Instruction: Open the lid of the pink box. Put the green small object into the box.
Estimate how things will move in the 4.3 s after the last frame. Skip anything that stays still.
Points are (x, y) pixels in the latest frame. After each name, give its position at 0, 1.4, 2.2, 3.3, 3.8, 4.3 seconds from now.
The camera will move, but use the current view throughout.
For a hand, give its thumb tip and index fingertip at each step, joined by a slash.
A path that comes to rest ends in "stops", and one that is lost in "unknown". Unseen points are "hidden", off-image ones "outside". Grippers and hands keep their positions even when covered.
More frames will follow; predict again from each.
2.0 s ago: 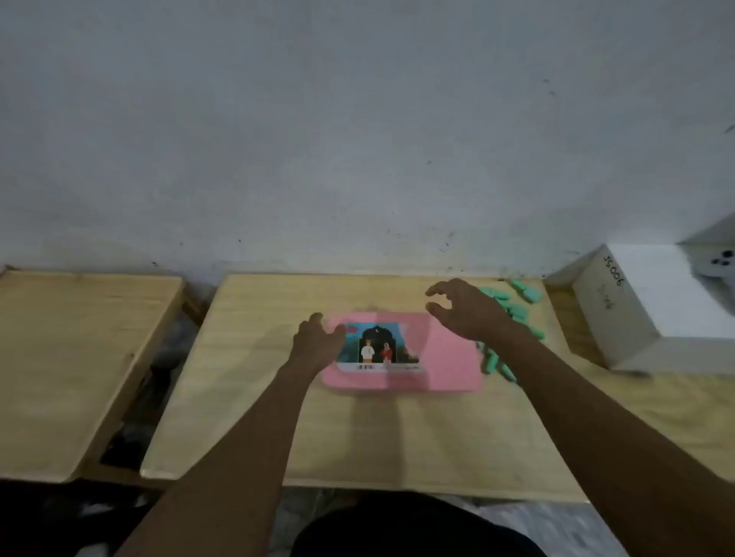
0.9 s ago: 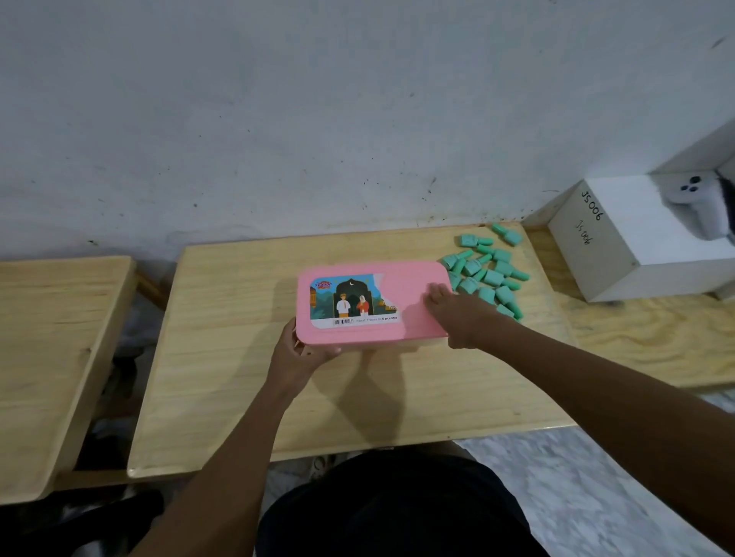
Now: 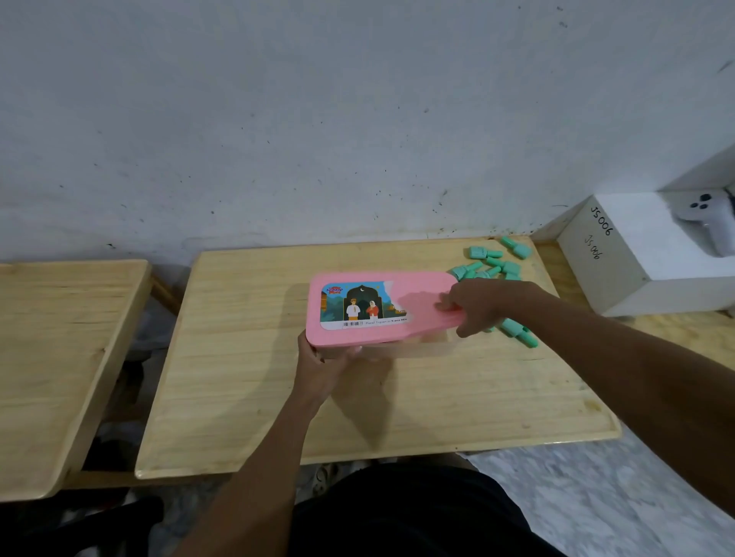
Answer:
pink lid with picture label: (386, 308) (403, 244) (320, 296) (279, 350) (272, 350) (272, 350)
left hand: (360, 351)/(326, 327) (314, 334)/(320, 351) (288, 311)/(295, 297) (294, 358)/(257, 335) (315, 326)/(326, 334) (396, 297)/(389, 293)
right hand: (453, 329)/(438, 303) (457, 250)/(449, 240) (323, 357)/(299, 325) (341, 349)/(329, 345) (461, 328)/(464, 300) (512, 331)/(514, 317)

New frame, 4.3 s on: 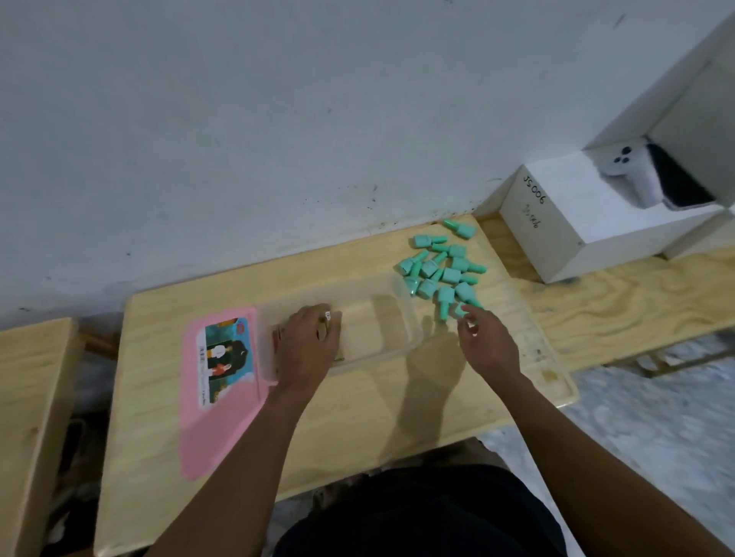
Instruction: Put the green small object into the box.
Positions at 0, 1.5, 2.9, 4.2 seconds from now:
small green bottle: (444, 301) (433, 278) (361, 297) (369, 291)
small green bottle: (467, 295) (463, 282) (395, 296) (392, 289)
left hand: (335, 313)/(330, 309) (431, 276)/(420, 277) (370, 295)/(364, 305) (375, 287)/(368, 289)
right hand: (461, 320)/(462, 305) (477, 265)/(475, 266) (391, 287)/(399, 284) (395, 279)/(402, 271)

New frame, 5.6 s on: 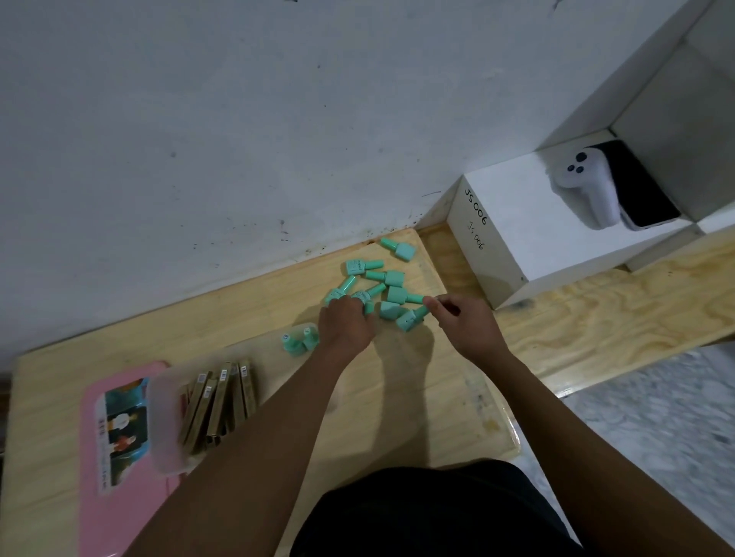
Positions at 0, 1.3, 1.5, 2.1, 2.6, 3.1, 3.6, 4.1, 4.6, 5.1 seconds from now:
small green bottle: (365, 307) (277, 361) (288, 355) (297, 352) (297, 353) hidden hidden hidden (295, 353) (295, 353)
small green bottle: (411, 318) (308, 354) (311, 355) (314, 352) stops
small green bottle: hidden (335, 317) (335, 317) (335, 317) (335, 317) (335, 317) (344, 304) (339, 281) (290, 323) (262, 377)
small green bottle: (393, 310) (393, 310) (393, 310) (393, 310) (393, 310) (393, 310) (396, 310) (393, 300) (336, 334) (313, 364)
left hand: (371, 308)/(361, 315) (286, 361)/(277, 376) (295, 355)/(287, 367) (299, 357)/(294, 363) (301, 357)/(292, 350) (335, 302)/(326, 303) (347, 306)/(330, 306) (345, 281)/(342, 287) (275, 310)/(271, 330) (259, 373)/(247, 389)
right hand: (428, 297)/(429, 303) (309, 347)/(328, 346) (316, 349)/(323, 341) (320, 349)/(324, 343) (327, 339)/(332, 327) (419, 325)/(425, 304) (413, 315)/(414, 308) (414, 290)/(411, 296) (354, 314)/(359, 332) (313, 358)/(326, 359)

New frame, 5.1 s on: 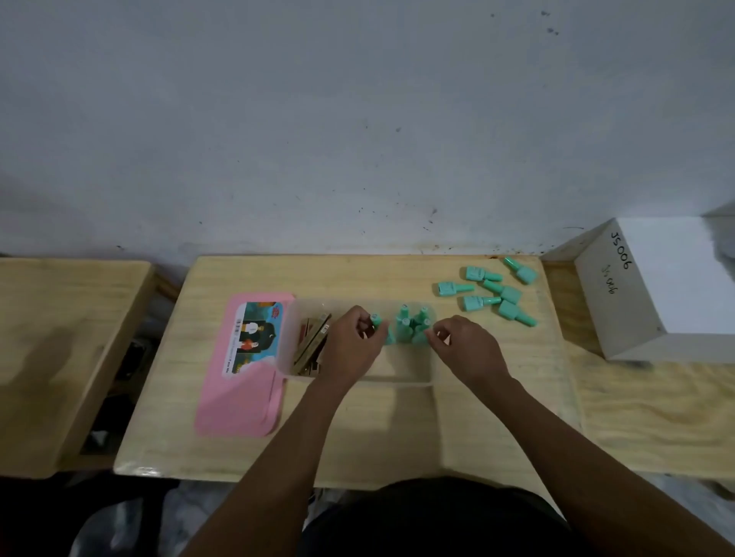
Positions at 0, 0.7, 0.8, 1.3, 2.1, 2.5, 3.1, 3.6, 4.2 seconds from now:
small green bottle: (381, 328) (400, 332) stops
small green bottle: (478, 303) (478, 303) (478, 303) (478, 303) (478, 303) (487, 300) (486, 302) (446, 296) (390, 341)
small green bottle: (514, 312) (514, 312) (514, 312) (514, 312) (514, 312) (516, 313) (532, 314) (472, 325) (424, 347)
left hand: (386, 322)/(371, 331) (407, 336)/(399, 340) (411, 336)/(402, 341) (411, 334)/(403, 335) (473, 298)/(464, 300) (491, 303)/(480, 286) (489, 305)/(485, 299) (454, 298)/(449, 295) (396, 344)/(390, 348)
right hand: (428, 329)/(435, 336) (426, 330)/(428, 327) (426, 332)/(427, 328) (423, 329)/(429, 325) (526, 331)/(539, 311) (531, 324)/(530, 317) (552, 303)/(547, 309) (490, 309)/(486, 314) (425, 342)/(433, 346)

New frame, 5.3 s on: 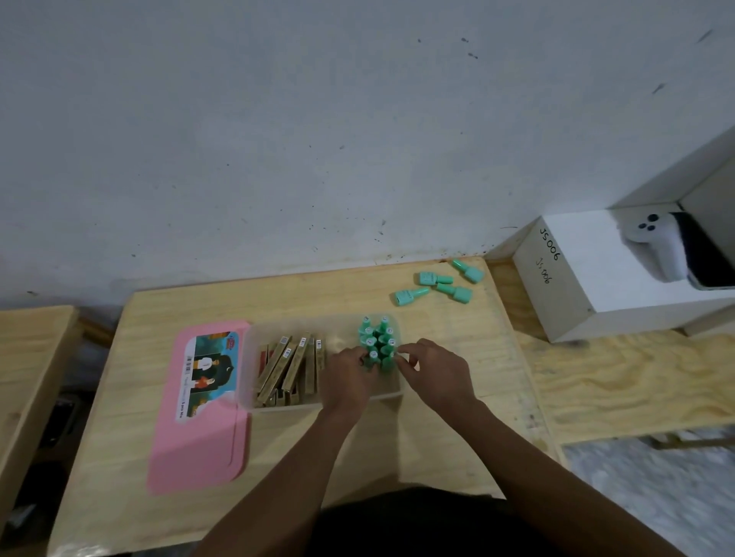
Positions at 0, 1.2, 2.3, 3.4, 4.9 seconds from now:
small green bottle: (408, 296) (420, 293) (397, 297) (362, 367) (373, 371)
small green bottle: (457, 293) (453, 290) (440, 299) (390, 367) (389, 371)
left hand: (376, 362)/(369, 349) (427, 292)/(414, 279) (391, 278)/(387, 279) (369, 374)/(365, 371) (379, 374)/(374, 365)
right hand: (398, 352)/(396, 345) (455, 290)/(454, 277) (444, 284)/(436, 287) (395, 366)/(393, 360) (392, 366)/(392, 355)

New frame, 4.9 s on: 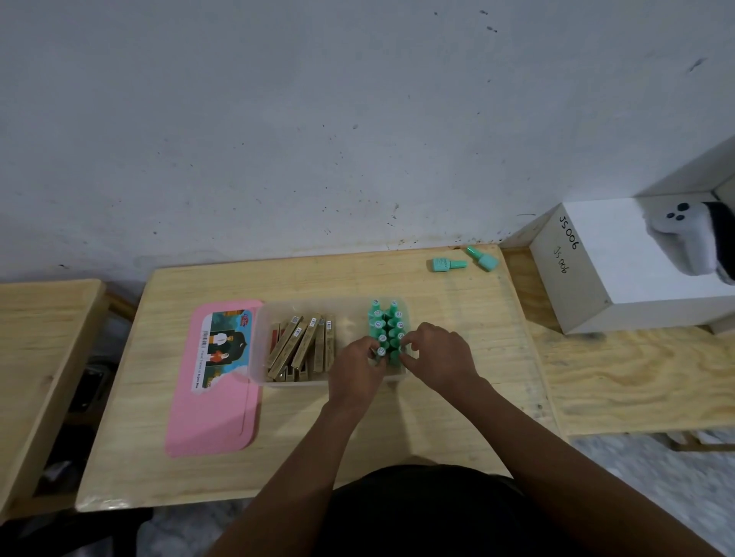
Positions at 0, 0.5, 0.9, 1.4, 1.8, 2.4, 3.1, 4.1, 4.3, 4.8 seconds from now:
left hand: (386, 356)/(382, 347) (385, 329)/(374, 331) (385, 328)/(377, 333) (386, 339)/(375, 339) (388, 351)/(381, 346) (387, 351)/(380, 346) (406, 309)/(395, 311) (453, 266)/(451, 258) (454, 271)/(453, 260) (459, 247)/(454, 247)
right hand: (400, 348)/(400, 338) (409, 338)/(406, 334) (402, 333)/(403, 330) (401, 346)/(405, 339) (401, 345)/(403, 339) (402, 344)/(404, 338) (471, 305)/(470, 307) (480, 260)/(480, 250) (481, 262)/(482, 252) (486, 262)/(482, 265)

